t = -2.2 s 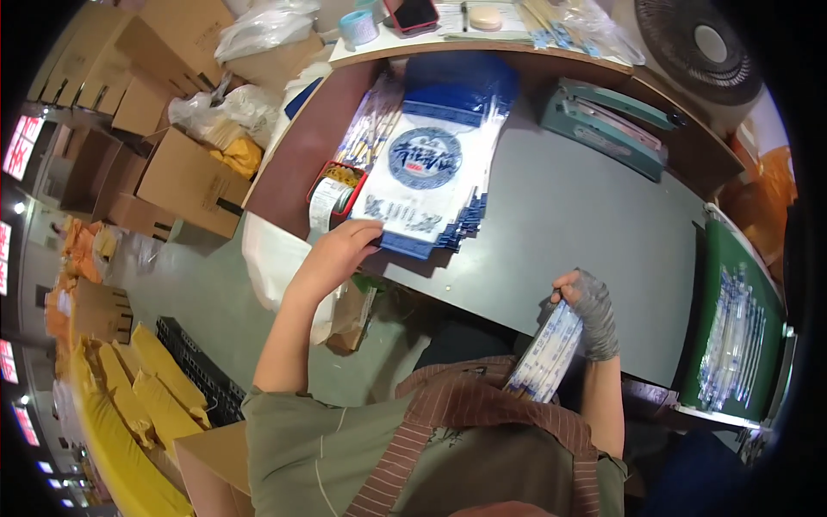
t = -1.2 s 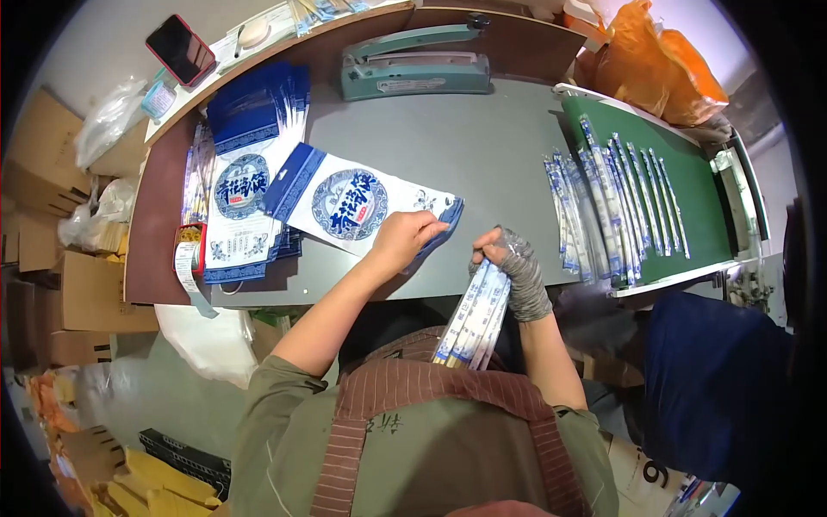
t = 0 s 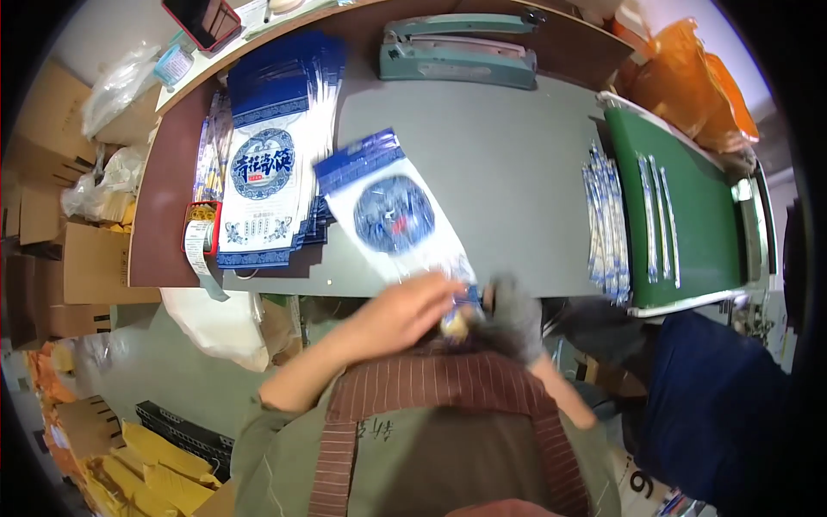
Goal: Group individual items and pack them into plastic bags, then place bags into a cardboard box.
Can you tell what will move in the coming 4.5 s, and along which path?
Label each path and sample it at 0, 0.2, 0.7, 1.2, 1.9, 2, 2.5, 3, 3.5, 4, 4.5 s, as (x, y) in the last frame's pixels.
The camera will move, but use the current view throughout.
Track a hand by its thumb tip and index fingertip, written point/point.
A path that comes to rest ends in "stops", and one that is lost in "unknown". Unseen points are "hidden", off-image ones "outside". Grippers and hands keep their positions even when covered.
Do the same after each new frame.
blue and white plastic bag: (395, 222) (458, 181) (418, 23) (405, 167) stops
blue and white plastic bag: (262, 184) (262, 184) (262, 184) (262, 184) (262, 184) (262, 184) (262, 184) (262, 184) (262, 184) (299, 155) (484, 181)
bundle of wrapped chopsticks: (455, 317) (453, 196) (431, 22) hidden hidden hidden hidden hidden hidden hidden hidden
bundle of wrapped chopsticks: (610, 222) (607, 218) (602, 211) (598, 207) (573, 140) (604, 118) (539, 249) (487, 301) (504, 324) (500, 318) (521, 309)
left hand: (449, 308)/(460, 291) (423, 176)/(436, 140) outside (512, 242)/(516, 213) (587, 163)/(532, 111) (603, 180)/(535, 76) (546, 296)/(549, 283) (237, 277)/(239, 259) (227, 264)/(225, 241) (311, 140)/(310, 147) (488, 240)/(494, 227)
right hand: (467, 314)/(488, 292) (495, 173)/(490, 126) outside (586, 222)/(616, 213) (534, 147)/(546, 131) (561, 136)/(591, 108) (555, 219)/(593, 122) (489, 232)/(485, 237) (479, 236)/(467, 242) (517, 250)/(511, 248) (517, 244)/(506, 241)

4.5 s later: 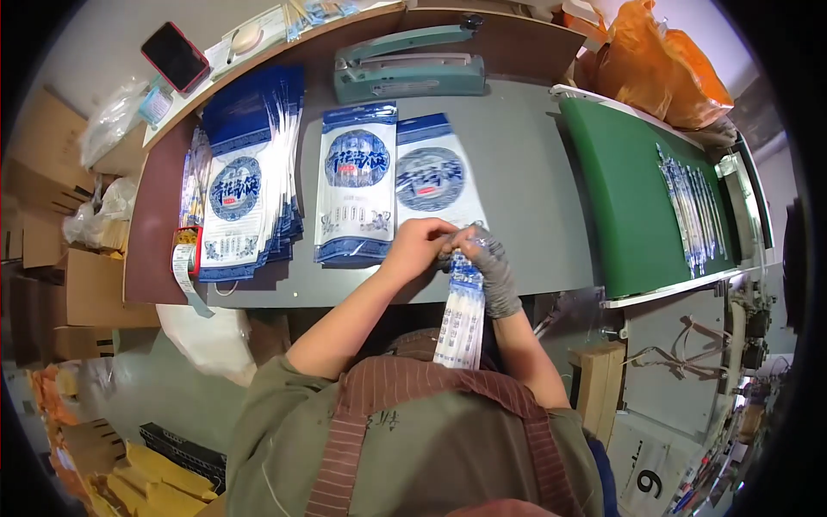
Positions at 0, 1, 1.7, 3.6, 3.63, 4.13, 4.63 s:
blue and white plastic bag: (437, 187) (469, 234) (295, 115) (324, 186) stops
bundle of wrapped chopsticks: (691, 211) (691, 211) (691, 211) (484, 211) (484, 209) (502, 189) (458, 302)
left hand: (447, 245)/(453, 232) (406, 310)/(415, 279) (230, 149)/(255, 118) (506, 158)/(489, 160) (512, 162)/(486, 151) (492, 247)/(491, 196) (298, 306)/(290, 271)
right hand: (467, 245)/(456, 243) (478, 302)/(478, 273) (373, 132)/(353, 101) (477, 185)/(493, 170) (477, 177)/(489, 165) (466, 192)/(502, 128) (425, 248)/(427, 248)

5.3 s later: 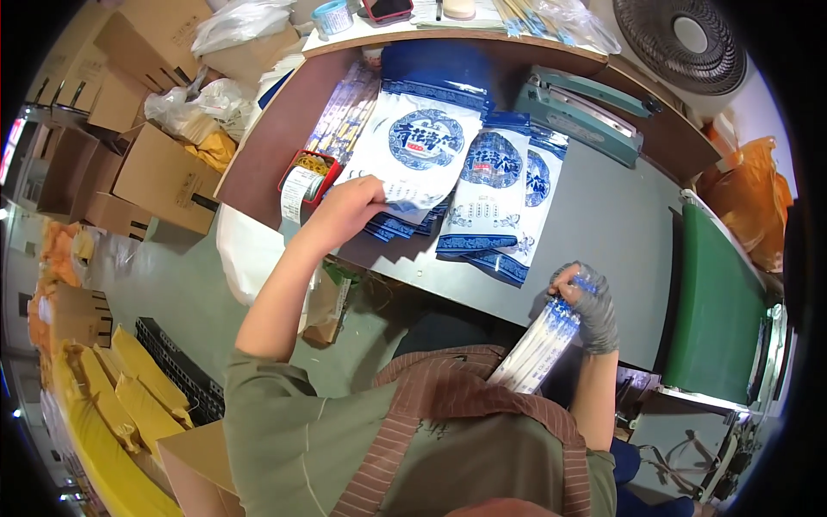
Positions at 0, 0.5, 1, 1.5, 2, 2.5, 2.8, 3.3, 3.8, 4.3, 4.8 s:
blue and white plastic bag: (420, 149) (460, 166) (570, 236) (580, 240) (584, 240) (568, 235) (566, 236) (575, 268) (580, 259) (650, 248) (507, 174)
bundle of wrapped chopsticks: (540, 343) (571, 358) (581, 354) (580, 346) (589, 352) (602, 360) (592, 354) (557, 368) (597, 341) (663, 286) hidden
left hand: (382, 207)/(380, 197) (523, 197)/(518, 196) (557, 286)/(570, 270) (545, 283)/(559, 268) (536, 294)/(554, 285) (543, 293)/(564, 278) (542, 288)/(562, 268) (548, 343)/(564, 344) (526, 311)/(552, 294) (660, 184)/(688, 193) (471, 263)/(494, 230)
right hand: (564, 287)/(560, 286) (589, 308)/(583, 306) (571, 292)/(572, 284) (557, 288)/(560, 273) (565, 301)/(571, 290) (562, 306)/(567, 293) (553, 293)/(558, 274) (538, 338)/(539, 323) (569, 330)/(600, 306) (737, 253)/(719, 237) (525, 253)/(521, 234)

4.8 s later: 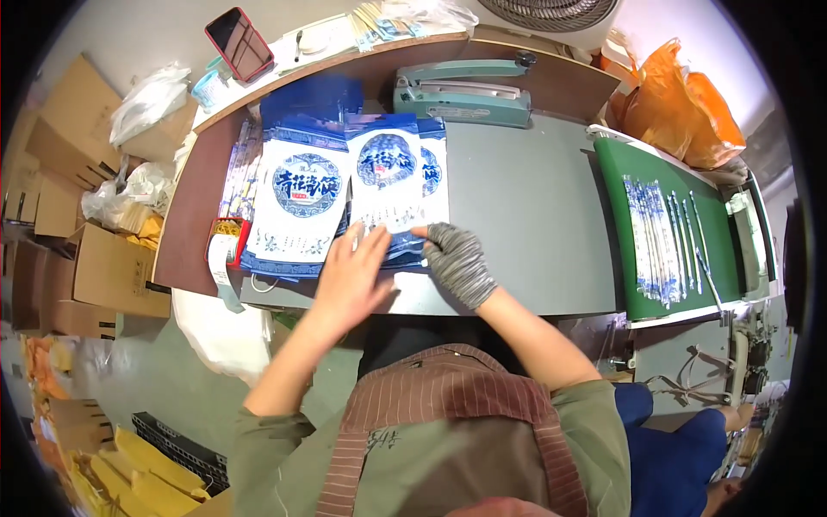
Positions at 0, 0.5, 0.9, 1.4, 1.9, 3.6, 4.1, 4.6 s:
blue and white plastic bag: (435, 191) (435, 191) (435, 191) (443, 203) (391, 225) outside hidden hidden
blue and white plastic bag: (386, 181) (408, 172) (409, 173) (395, 173) (431, 272) (307, 512) hidden hidden
bundle of wrapped chopsticks: (659, 240) (659, 240) (659, 240) (659, 240) (659, 240) (659, 240) (659, 240) (641, 249)
left hand: (380, 274)/(388, 236) (386, 170)/(396, 153) (396, 173)/(389, 165) (392, 184)/(368, 164) (402, 281)/(399, 277) outside (189, 441)/(162, 413) (567, 249)/(563, 224)
right hand: (426, 247)/(416, 231) (454, 197)/(450, 208) (456, 203)/(468, 194) (442, 162)/(463, 170) (447, 289)/(439, 274) (314, 331)/(299, 312) (610, 263)/(625, 241) (574, 261)/(585, 244)

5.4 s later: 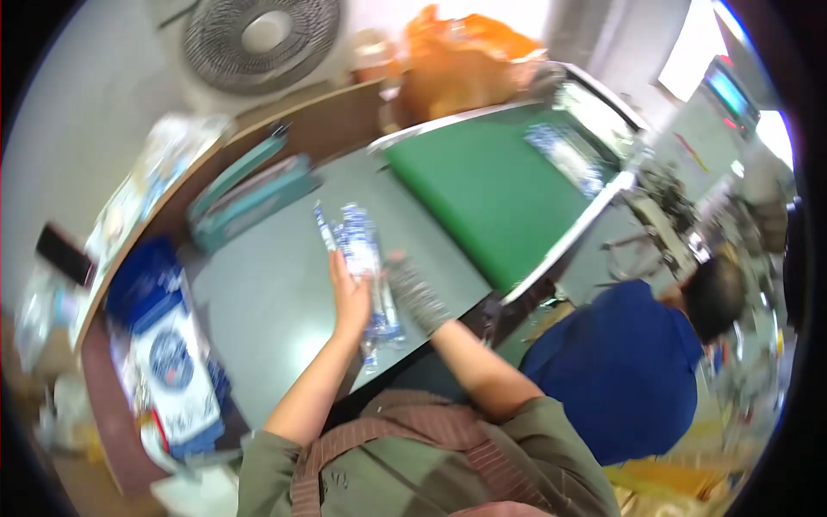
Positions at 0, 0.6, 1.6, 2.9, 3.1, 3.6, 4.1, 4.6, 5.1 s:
blue and white plastic bag: (177, 375) (177, 375) (177, 375) (166, 370) (165, 370) (167, 382) (269, 325) (290, 325) (296, 324)
bundle of wrapped chopsticks: (366, 274) (314, 320) (325, 358) (364, 399) (374, 397) (396, 391) (404, 391) (414, 389) (414, 390)
left hand: (357, 267)/(337, 248) (335, 363)/(290, 340) (355, 391)/(353, 376) (199, 406)/(194, 406) (201, 410)/(198, 406) (212, 387)/(201, 392) (345, 346)/(326, 348) (335, 367)/(334, 358) (349, 371)/(345, 355)
right hand: (376, 276)/(379, 254) (294, 348)/(293, 330) (266, 352)/(263, 274) (313, 368)/(314, 369) (326, 362)/(326, 364) (361, 350)/(359, 352) (381, 344)/(377, 347) (396, 335)/(389, 341) (395, 341)/(390, 343)

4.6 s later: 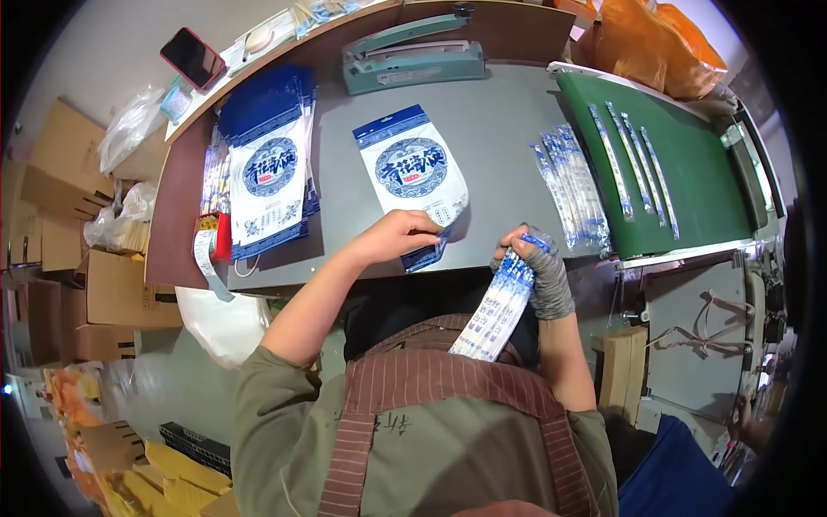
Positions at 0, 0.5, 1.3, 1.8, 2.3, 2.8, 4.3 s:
blue and white plastic bag: (413, 181) (420, 183) (394, 185) (423, 220) (344, 116) (368, 83) (358, 164)
bundle of wrapped chopsticks: (498, 306) (496, 308) (436, 302) (433, 313) hidden hidden hidden
bundle of wrapped chopsticks: (575, 189) (575, 189) (575, 189) (575, 189) (575, 189) (575, 189) (487, 186)
left hand: (436, 243)/(439, 234) (447, 255)/(452, 237) (405, 239)/(396, 214) (410, 309)/(413, 302) (312, 115)/(313, 86) (337, 124)/(366, 98) (482, 219)/(489, 191)
right hand: (518, 239)/(506, 243) (515, 244)/(505, 246) (412, 235)/(412, 228) (418, 317)/(422, 293) (378, 100)/(381, 90) (434, 110)/(422, 91) (509, 154)/(532, 109)

